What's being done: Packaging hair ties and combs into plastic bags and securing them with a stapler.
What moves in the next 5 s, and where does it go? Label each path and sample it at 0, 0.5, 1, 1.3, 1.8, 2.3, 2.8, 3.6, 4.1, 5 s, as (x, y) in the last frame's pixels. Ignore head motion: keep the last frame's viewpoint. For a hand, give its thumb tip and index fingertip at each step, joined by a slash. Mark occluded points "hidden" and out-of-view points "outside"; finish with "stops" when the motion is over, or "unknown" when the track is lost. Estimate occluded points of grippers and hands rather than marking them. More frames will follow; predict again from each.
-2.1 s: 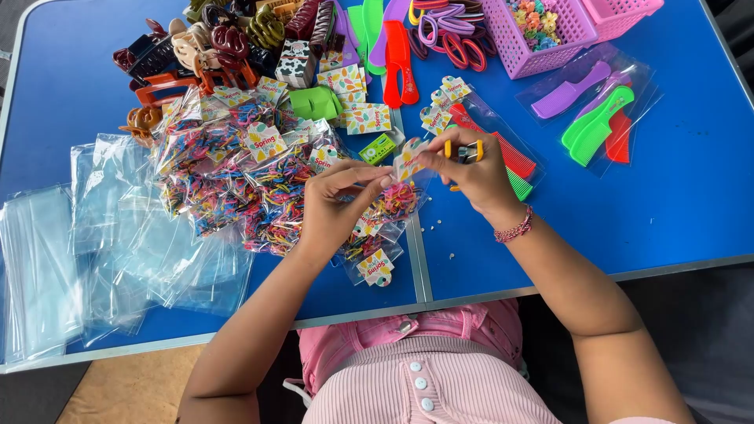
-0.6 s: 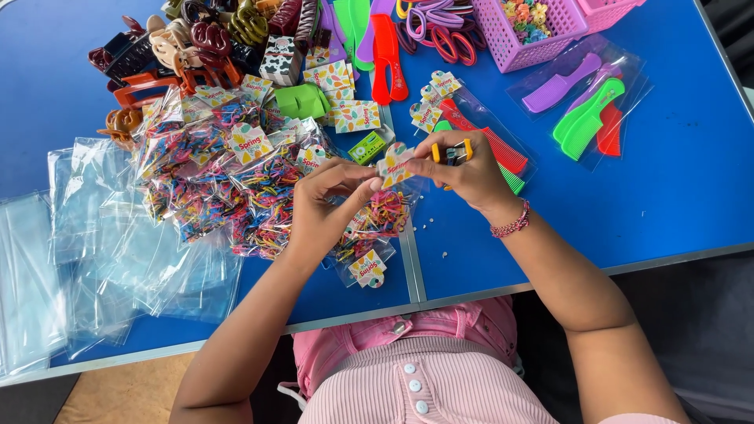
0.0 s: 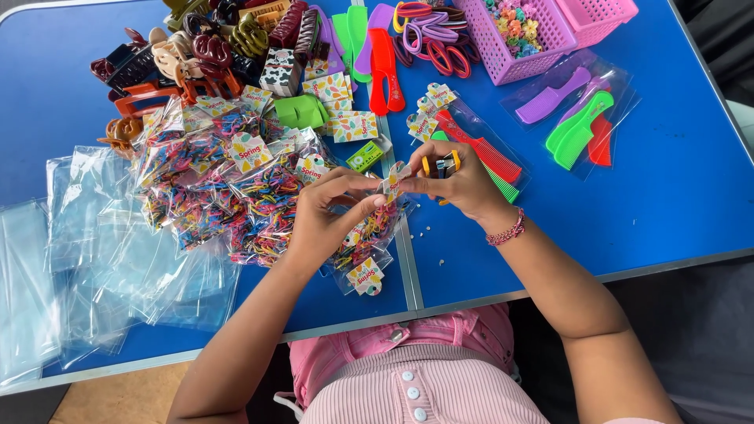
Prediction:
small yellow and metal stapler: (441, 166) (465, 150) (438, 169) (441, 167) (444, 165) (436, 169) (444, 162) (442, 166) (440, 168) (450, 170)
clear bag of colorful hair ties: (375, 219) (380, 214) (373, 219) (375, 220) (379, 221) (376, 223) (372, 220) (371, 221) (369, 226) (354, 207)
folded Spring label card: (396, 180) (406, 152) (381, 179) (385, 181) (388, 179) (387, 183) (384, 172) (381, 172) (380, 181) (358, 162)
flat Spring label card: hidden hidden hidden hidden hidden (398, 200) (394, 193) (390, 193) (395, 202) (423, 231)
left hand: (385, 198)/(384, 181) (384, 191)/(386, 181) (374, 189)/(369, 196) (377, 192)/(372, 195) (381, 194)/(379, 196) (387, 201)/(384, 191) (376, 189)/(377, 188) (373, 188)/(375, 191) (376, 194)/(378, 203) (347, 173)/(345, 184)
right hand: (400, 185)/(406, 170) (424, 155)/(424, 140) (400, 188)/(395, 165) (401, 185)/(402, 169) (403, 180)/(406, 163) (399, 187)/(400, 170) (405, 180)/(405, 162) (401, 178)/(404, 162) (403, 183)/(401, 171) (407, 174)/(411, 153)

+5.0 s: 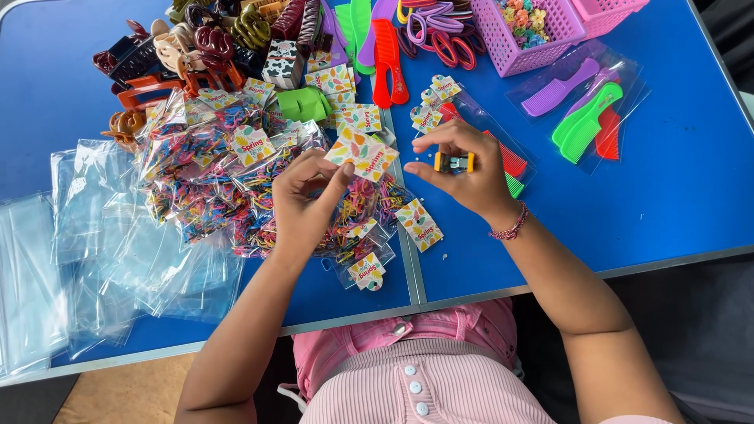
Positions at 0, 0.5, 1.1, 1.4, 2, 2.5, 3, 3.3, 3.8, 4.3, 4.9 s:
small yellow and metal stapler: (455, 163) (434, 192) (454, 164) (454, 161) (446, 168) (442, 172) (442, 168) (441, 164) hidden hidden hidden
clear bag of colorful hair ties: (357, 200) (370, 223) (375, 211) (386, 208) (388, 217) (391, 221) (389, 216) (386, 215) (397, 226) (402, 227) (406, 235)
folded Spring label card: (362, 154) (388, 181) (403, 172) (406, 179) (403, 185) (403, 190) (393, 176) (392, 177) (406, 192) (406, 196) (413, 205)
left hand: (350, 166)/(349, 177) (385, 192)/(378, 197) (371, 183)/(383, 178) (379, 189)/(384, 169) (381, 191)/(383, 167) (391, 198)/(395, 185) (384, 193)/(383, 183) (381, 191)/(379, 182) (395, 200)/(395, 191) (398, 203)/(397, 194) (411, 213)/(413, 204)
right hand: (411, 167)/(415, 146) (392, 205)/(384, 177) (410, 171)/(418, 158) (414, 174)/(417, 159) (408, 184)/(409, 168) (403, 188)/(405, 174) (404, 189)/(403, 174) (406, 180)/(405, 173) (419, 161)/(388, 179) (410, 169)/(395, 191) (418, 168)/(415, 204)

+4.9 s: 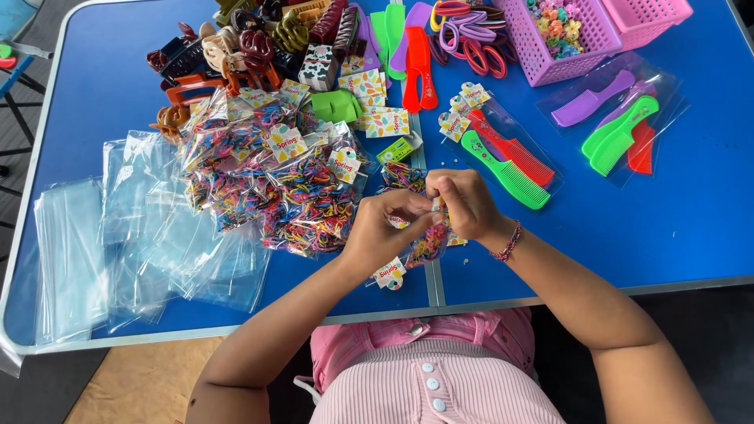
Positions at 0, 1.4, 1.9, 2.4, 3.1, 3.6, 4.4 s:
small yellow and metal stapler: hidden (405, 235) (344, 194) (481, 217) (459, 246) (443, 254) (408, 270)
clear bag of colorful hair ties: (429, 238) (412, 148) (198, 140) (430, 178) (467, 211) stops
folded Spring label card: (438, 208) (412, 169) (146, 50) (403, 143) (458, 164) stops
left hand: (436, 216)/(438, 207) (403, 180)/(398, 172) (184, 137)/(208, 111) (392, 161)/(395, 160) (469, 260)/(471, 220) (399, 252)/(393, 205) (415, 255)/(420, 219)
right hand: (445, 173)/(439, 208) (400, 206)/(400, 170) (408, 161)/(407, 122) (518, 192)/(521, 164) (476, 243)/(506, 227) (484, 243)/(517, 244) (414, 272)/(413, 258)

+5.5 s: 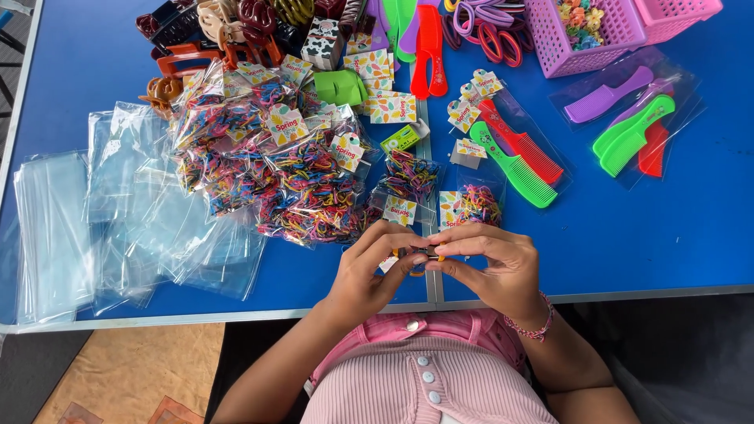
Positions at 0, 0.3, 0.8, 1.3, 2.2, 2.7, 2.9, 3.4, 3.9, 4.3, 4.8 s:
small yellow and metal stapler: (418, 254) (420, 257) (416, 260) (427, 258) (383, 261) (388, 266) (390, 269) (404, 281) (409, 287) (417, 294) (405, 297)
left hand: (421, 254)/(429, 239) (423, 261)/(426, 241) (428, 271)/(425, 248) (433, 265)/(429, 249) (352, 205)/(376, 191) (359, 204)/(395, 212) (364, 207)/(395, 214) (382, 225)/(409, 225) (400, 225)/(425, 227) (412, 236)/(436, 249) (405, 258)/(423, 259)
right hand: (428, 263)/(431, 252) (430, 268)/(434, 261) (429, 278)/(434, 268) (440, 273)/(453, 264) (398, 297)/(386, 254) (387, 280)/(382, 252) (389, 280)/(383, 253) (405, 262)/(397, 233) (420, 252)/(411, 238) (424, 265)/(424, 266) (408, 286)/(413, 281)

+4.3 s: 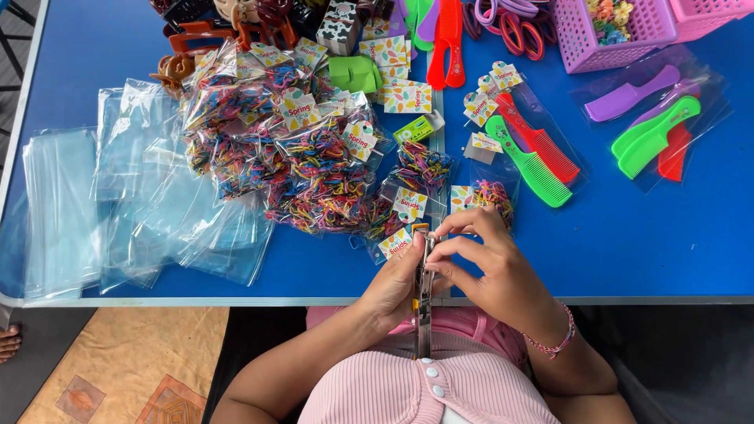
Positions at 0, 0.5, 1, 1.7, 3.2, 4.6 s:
small yellow and metal stapler: (423, 290) (410, 292) (400, 272) (401, 215) (389, 202) (393, 208)
left hand: (420, 231)/(444, 245) (412, 253)/(431, 255) (415, 250)/(402, 251) (426, 209)/(420, 197) (408, 190)/(400, 176) (417, 199)/(411, 185)
right hand: (432, 260)/(432, 262) (415, 281)/(420, 276) (413, 300)/(410, 293) (436, 118)/(429, 114) (432, 128)/(427, 120) (424, 153)/(429, 156)

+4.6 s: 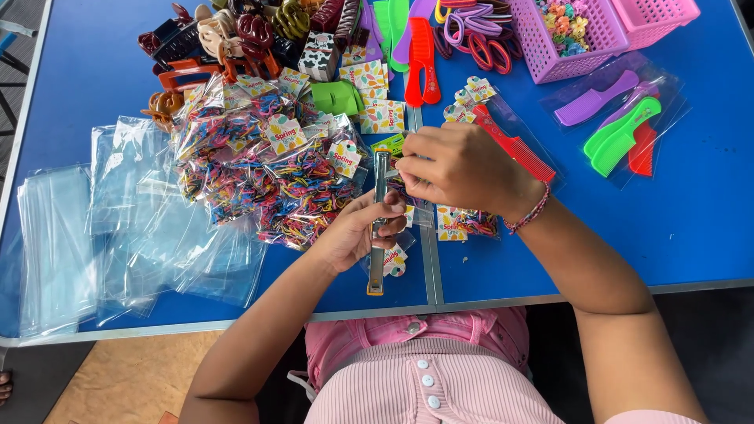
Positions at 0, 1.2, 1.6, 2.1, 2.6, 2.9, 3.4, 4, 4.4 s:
small yellow and metal stapler: (378, 223) (384, 233) (385, 235) (384, 224) (386, 224) (387, 226) (396, 247) (394, 253) (399, 253)
strip of metal staples: (392, 173) (390, 205) (392, 207) (383, 194) hidden hidden hidden hidden hidden
left hand: (400, 212)/(393, 200) (412, 234)/(412, 219) (416, 235)/(417, 220) (408, 221)/(403, 206) (410, 223)/(411, 205) (412, 226)/(413, 205) (426, 248)/(426, 227) (421, 248)/(423, 233) (424, 254)/(429, 237)
right hand: (402, 168)/(407, 170) (399, 203)/(397, 204) (399, 210)/(400, 210) (392, 187)/(391, 187) (390, 201)/(392, 195) (391, 200)/(396, 197) (413, 207)/(412, 187) (413, 217)/(401, 186) (419, 211)/(409, 179)

